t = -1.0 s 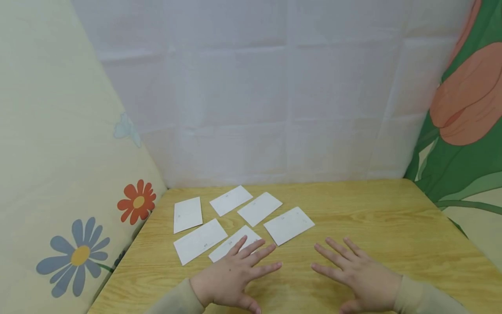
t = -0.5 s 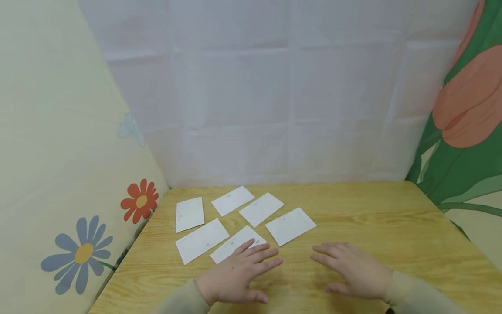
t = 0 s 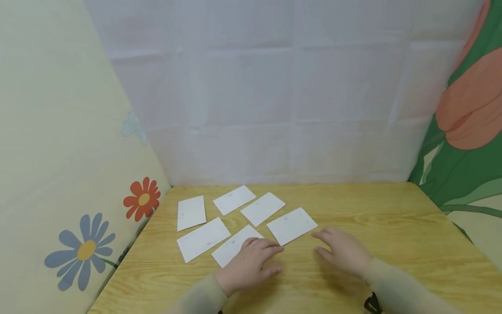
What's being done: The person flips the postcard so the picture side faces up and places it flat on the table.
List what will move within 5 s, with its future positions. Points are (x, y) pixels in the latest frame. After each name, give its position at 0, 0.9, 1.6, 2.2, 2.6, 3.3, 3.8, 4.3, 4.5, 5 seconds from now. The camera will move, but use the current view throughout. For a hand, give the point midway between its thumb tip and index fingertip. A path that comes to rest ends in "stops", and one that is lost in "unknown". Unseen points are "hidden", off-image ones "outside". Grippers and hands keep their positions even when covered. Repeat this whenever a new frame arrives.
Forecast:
postcard with white back and blue-bordered front: (292, 227) (292, 227) (291, 225) (295, 228) (298, 232) (303, 241) (305, 249) (305, 259) stops
left hand: (266, 256) (273, 247) (275, 252) (276, 256) (275, 260) unknown
right hand: (296, 239) (294, 227) (291, 233) (295, 239) (299, 245) (304, 258) (307, 270) (312, 283) (312, 283) (308, 274)

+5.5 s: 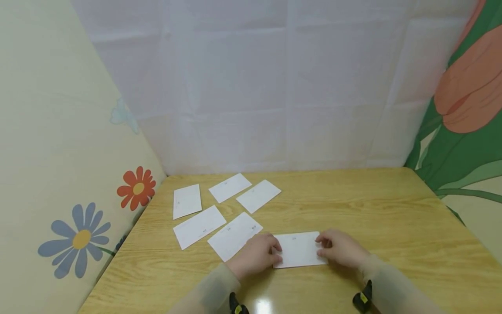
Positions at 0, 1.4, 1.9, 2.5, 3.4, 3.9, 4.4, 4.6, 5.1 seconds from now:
postcard with white back and blue-bordered front: (299, 249) (299, 251) (300, 251) (300, 252) (300, 252) (300, 247) (299, 238) (299, 234) (298, 230)
left hand: (265, 253) (263, 245) (264, 243) (265, 244) (263, 238) (262, 232) (261, 225) stops
right hand: (299, 246) (297, 241) (298, 242) (298, 242) (298, 234) (300, 229) (301, 221) (301, 219) (302, 223)

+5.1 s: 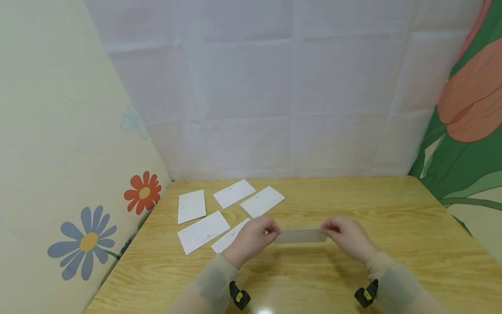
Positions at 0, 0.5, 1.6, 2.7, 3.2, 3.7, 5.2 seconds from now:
postcard with white back and blue-bordered front: (301, 235) (301, 242) (300, 251) (300, 254) (300, 254) (300, 254) (316, 248)
postcard with white back and red front: (233, 237) (233, 237) (233, 237) (233, 237) (233, 237) (233, 237) (244, 246)
left hand: (263, 232) (263, 239) (264, 261) (271, 269) (270, 269) (268, 268) (241, 265)
right hand: (305, 229) (306, 240) (306, 265) (306, 269) (301, 263) (301, 264) (317, 260)

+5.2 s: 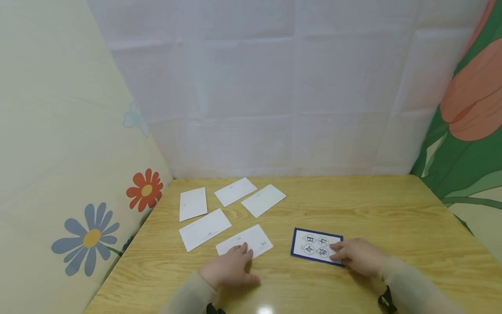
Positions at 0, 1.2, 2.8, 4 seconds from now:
postcard with white back and blue-bordered front: (317, 246) (352, 218) hidden (381, 203)
postcard with white back and red front: (245, 244) (273, 251) hidden (295, 257)
left hand: (242, 263) (263, 272) unknown
right hand: (317, 258) (334, 234) unknown

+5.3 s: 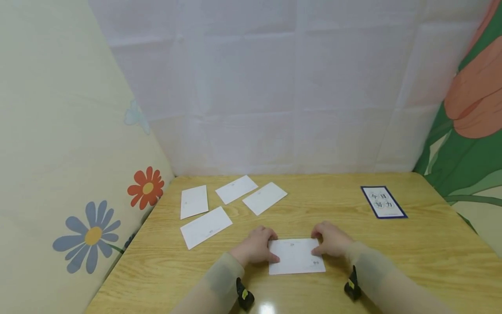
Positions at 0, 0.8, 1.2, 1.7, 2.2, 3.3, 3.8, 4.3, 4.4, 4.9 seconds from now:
postcard with white back and red front: (296, 256) (296, 255) (297, 255) (297, 255) (297, 254) (297, 248) (296, 234) (293, 225) (293, 227) (293, 236)
left hand: (262, 248) (260, 246) (260, 246) (261, 245) (261, 245) (258, 233) (257, 224) (255, 225) (255, 228) (255, 244)
right hand: (294, 244) (295, 244) (295, 244) (295, 243) (294, 243) (297, 230) (297, 220) (296, 223) (297, 226) (298, 244)

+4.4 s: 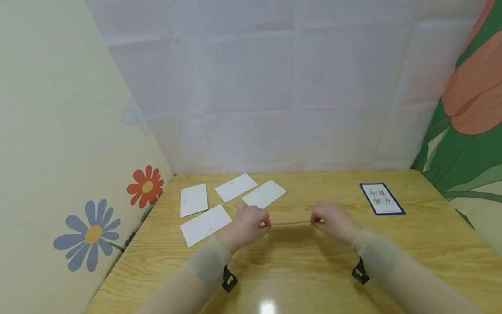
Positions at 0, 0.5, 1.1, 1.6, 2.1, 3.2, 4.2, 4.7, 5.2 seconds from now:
postcard with white back and red front: (292, 224) (292, 234) (291, 240) (291, 240) (291, 240) (293, 240) (309, 227) (322, 214) (327, 203)
left hand: (254, 225) (254, 241) (258, 252) (259, 253) (260, 254) (261, 253) (254, 226) (250, 215) (251, 213)
right hand: (296, 223) (297, 241) (297, 250) (297, 252) (288, 256) (274, 255) (296, 242) (309, 226) (315, 217)

